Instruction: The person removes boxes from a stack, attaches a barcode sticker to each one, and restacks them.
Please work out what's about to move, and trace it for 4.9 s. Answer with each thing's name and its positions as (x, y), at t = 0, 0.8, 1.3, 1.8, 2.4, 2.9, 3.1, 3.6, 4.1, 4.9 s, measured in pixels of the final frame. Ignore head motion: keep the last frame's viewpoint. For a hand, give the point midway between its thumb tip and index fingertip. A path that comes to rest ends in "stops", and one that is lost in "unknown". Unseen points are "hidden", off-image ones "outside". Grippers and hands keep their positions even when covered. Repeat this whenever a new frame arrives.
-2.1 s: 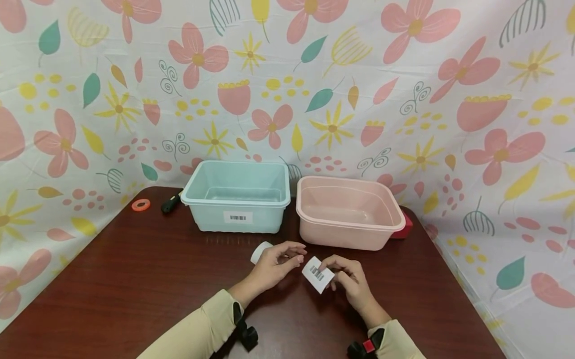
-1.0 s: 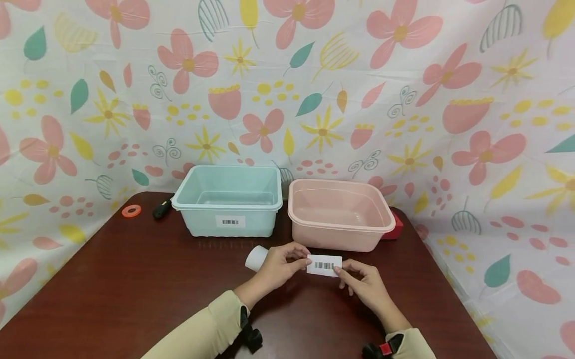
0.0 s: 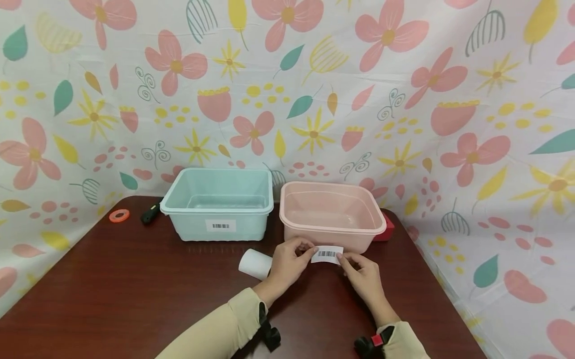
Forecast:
white barcode sticker: (327, 254) (328, 248) (329, 247) (327, 245) (325, 242) (323, 239) stops
left hand: (326, 249) (326, 243) (327, 242) (326, 241) (324, 237) (323, 235) (323, 234) (327, 237) stops
right hand: (348, 258) (347, 253) (347, 251) (346, 249) (344, 246) (342, 243) stops

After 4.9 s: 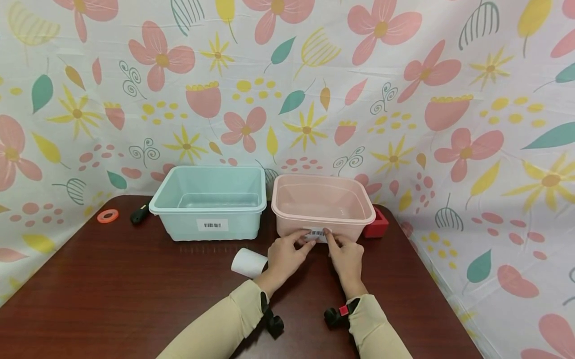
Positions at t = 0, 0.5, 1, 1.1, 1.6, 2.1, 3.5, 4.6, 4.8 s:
left hand: (322, 236) (322, 237) (321, 237) (321, 237) (319, 239) (318, 240) (169, 176) (166, 193) (166, 193)
right hand: (336, 239) (337, 235) (342, 235) (343, 236) (341, 244) (341, 244) (377, 233) (389, 223) (390, 224)

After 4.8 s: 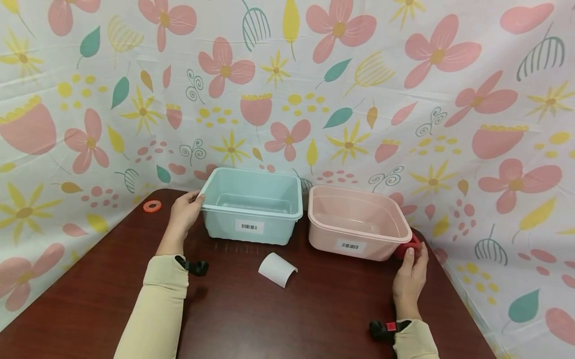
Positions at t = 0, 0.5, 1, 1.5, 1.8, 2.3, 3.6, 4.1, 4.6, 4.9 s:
white barcode sticker: (350, 245) (350, 245) (350, 245) (350, 245) (351, 247) (363, 251) (353, 219) (305, 202) (285, 206) (287, 209)
pink plastic tub: (358, 221) (358, 221) (358, 221) (357, 223) (359, 223) (368, 222) (363, 183) (313, 166) (293, 175) (295, 180)
light blue plastic tub: (251, 204) (258, 206) (258, 206) (258, 207) (258, 206) (259, 207) (274, 211) (283, 218) (286, 226) (285, 227)
left hand: (210, 192) (218, 193) (219, 193) (219, 193) (220, 193) (220, 193) (238, 196) (246, 198) stops
right hand: (427, 246) (423, 246) (426, 244) (411, 236) (411, 238) (424, 239) (426, 217) (375, 199) (350, 201) (352, 202)

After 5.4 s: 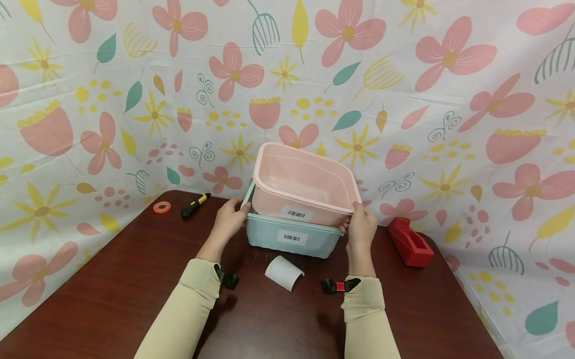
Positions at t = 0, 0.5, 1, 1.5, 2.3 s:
pink plastic tub: (305, 186) (297, 199) (297, 200) (294, 200) (291, 201)
right hand: (362, 208) (352, 211) (357, 214) (350, 212) (355, 207)

